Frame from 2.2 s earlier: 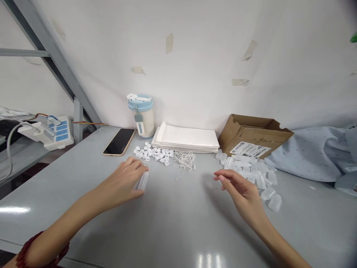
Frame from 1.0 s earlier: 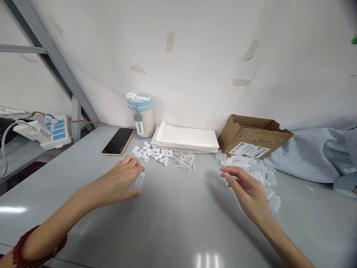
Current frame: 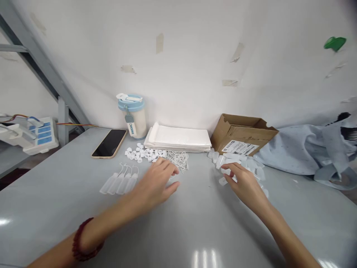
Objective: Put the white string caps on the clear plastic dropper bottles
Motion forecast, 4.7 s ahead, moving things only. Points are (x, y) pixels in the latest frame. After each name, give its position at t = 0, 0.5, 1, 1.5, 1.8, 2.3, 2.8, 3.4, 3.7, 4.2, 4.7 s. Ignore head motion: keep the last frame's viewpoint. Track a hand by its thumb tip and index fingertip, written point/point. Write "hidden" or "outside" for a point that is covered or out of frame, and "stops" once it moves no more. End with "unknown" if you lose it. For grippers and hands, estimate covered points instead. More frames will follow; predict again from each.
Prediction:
clear plastic dropper bottle: hidden (220, 181) (213, 172) (201, 183) (203, 185) (194, 193) (193, 194) (194, 194) (194, 195) (193, 198) (189, 204)
white string cap: hidden hidden (176, 173) (177, 174) (174, 169) (187, 183) (185, 185) (189, 176) (191, 175) (193, 175) (190, 179)
left hand: (175, 181)/(175, 179) (180, 192)/(183, 197) (173, 180)/(174, 182) (171, 175)/(172, 181) (172, 170)/(173, 173) (179, 180)/(180, 184) (182, 181)/(182, 188) (187, 196)/(192, 190) (187, 199)/(194, 193) (190, 212)/(197, 191) (190, 217)/(194, 194)
right hand: (227, 173)/(220, 170) (231, 184)/(217, 182) (216, 178)/(215, 179) (204, 181)/(201, 175) (201, 186)/(198, 175) (196, 200)/(190, 179) (195, 203)/(187, 184) (192, 201)/(189, 186) (191, 200)/(189, 188) (190, 200)/(190, 193) (187, 204)/(188, 197)

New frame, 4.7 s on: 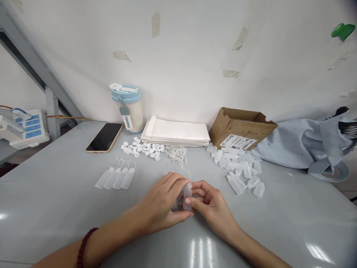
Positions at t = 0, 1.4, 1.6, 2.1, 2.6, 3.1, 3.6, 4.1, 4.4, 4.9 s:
clear plastic dropper bottle: (187, 197) (139, 175) (134, 177) stops
white string cap: (189, 173) (143, 159) (140, 161) (138, 162) (137, 162) (138, 162) stops
white string cap: hidden hidden hidden hidden hidden hidden hidden (171, 163) (178, 170) (179, 191)
left hand: (188, 210)/(192, 188) (140, 184)/(142, 171) (135, 186)/(138, 175) (133, 188)/(138, 173) (132, 191)/(138, 172) (153, 174)/(154, 163) (172, 164)/(169, 165) (169, 165)/(171, 168) (167, 172)/(168, 176) (181, 196)/(180, 192)
right hand: (185, 197)/(186, 191) (191, 192)/(188, 198) (190, 190)/(188, 197) (190, 191)/(187, 197) (189, 190)/(187, 197) (201, 178)/(199, 181) (222, 180)/(223, 173) (232, 188)/(225, 180) (235, 185)/(230, 179) (239, 189)/(235, 189)

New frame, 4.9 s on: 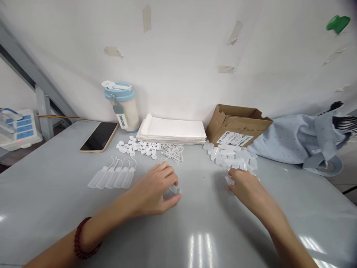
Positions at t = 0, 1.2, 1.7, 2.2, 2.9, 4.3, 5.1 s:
clear plastic dropper bottle: (230, 180) (190, 188) (190, 188) (192, 190) (192, 190) (179, 189) (136, 178)
white string cap: (175, 189) (178, 176) (179, 173) (187, 167) (191, 164) (182, 167) (143, 161)
left hand: (177, 193)/(176, 189) (184, 185)/(190, 186) (183, 183)/(190, 185) (182, 186)/(192, 185) (182, 188)/(194, 186) (175, 196)/(182, 181) (135, 185)/(137, 176)
right hand: (235, 186)/(231, 186) (192, 194)/(186, 177) (190, 194)/(187, 179) (189, 190)/(189, 181) (190, 188)/(192, 182) (185, 189)/(185, 185) (192, 178)/(190, 176)

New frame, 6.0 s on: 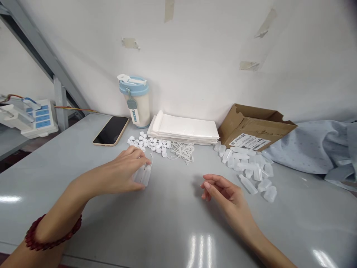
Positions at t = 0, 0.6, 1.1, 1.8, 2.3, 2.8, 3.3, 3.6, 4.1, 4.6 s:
clear plastic dropper bottle: (248, 185) (248, 185) (246, 179) (230, 178) (207, 188) (207, 191) (207, 193) (207, 194) stops
white string cap: hidden hidden hidden (192, 164) (196, 174) (198, 171) (196, 174) (200, 170) (201, 168) (203, 167)
left hand: (143, 184)/(149, 170) (168, 169)/(167, 158) (189, 162)/(186, 165) (188, 172)/(193, 175) (200, 186)/(204, 185) (198, 186)/(210, 185) (199, 189)/(210, 188) (198, 189)/(207, 190) (199, 190)/(209, 191) (198, 190)/(207, 187)
right hand: (206, 182)/(202, 180) (212, 178)/(209, 175) (243, 181)/(242, 177) (225, 178)/(222, 174) (208, 194)/(206, 184) (206, 195)/(205, 182) (206, 196)/(202, 182) (206, 196)/(202, 186) (208, 192)/(205, 176) (208, 193)/(205, 185)

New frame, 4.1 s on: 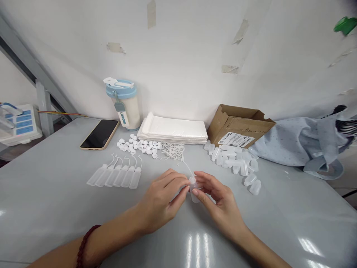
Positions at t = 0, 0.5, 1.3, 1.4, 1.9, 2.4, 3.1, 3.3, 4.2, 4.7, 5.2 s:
clear plastic dropper bottle: (194, 191) (194, 192) (192, 193) (189, 193) (145, 177) (142, 179) (141, 180) (140, 180) (142, 184) stops
white string cap: (188, 166) (190, 165) (189, 166) (188, 167) (149, 159) (145, 160) (145, 161) (145, 161) hidden hidden hidden
left hand: (186, 187)/(195, 188) (185, 188)/(193, 184) (189, 200)/(196, 185) (184, 200)/(193, 187) (141, 184)/(146, 172) (138, 187)/(145, 175) (137, 187)/(145, 174) (138, 188)/(144, 174) (155, 162)/(159, 160) (166, 155)/(164, 160) (170, 162)/(170, 167)
right hand: (195, 189)/(192, 174) (194, 190)/(192, 182) (192, 189)/(193, 186) (191, 190)/(190, 187) (193, 185)/(192, 185) (193, 186)/(191, 186) (193, 185)/(191, 186) (193, 186)/(191, 187) (218, 167)/(217, 166) (221, 163)/(215, 156) (221, 163)/(212, 155)

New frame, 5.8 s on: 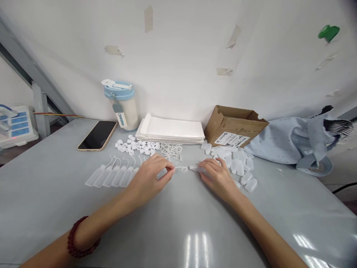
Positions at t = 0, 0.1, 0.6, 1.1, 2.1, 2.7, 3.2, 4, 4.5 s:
clear plastic dropper bottle: (197, 169) (195, 171) (193, 172) (193, 172) (187, 184) (186, 189) (190, 185) (160, 179) (149, 178)
white string cap: (181, 168) (181, 168) (181, 165) (181, 166) (175, 175) (177, 181) (189, 163) (161, 162) (152, 161)
left hand: (173, 169)/(174, 174) (173, 169)/(174, 174) (173, 170)/(174, 174) (173, 170)/(174, 175) (181, 179)/(184, 180) (191, 191)/(191, 190) (187, 198)/(190, 178) (157, 186)/(160, 177) (145, 184)/(150, 176)
right hand: (204, 171)/(198, 168) (200, 173)/(195, 171) (196, 177)/(194, 171) (196, 176)/(194, 171) (188, 190)/(187, 179) (186, 199)/(184, 182) (187, 186)/(189, 177) (179, 192)/(176, 183) (169, 199)/(165, 180)

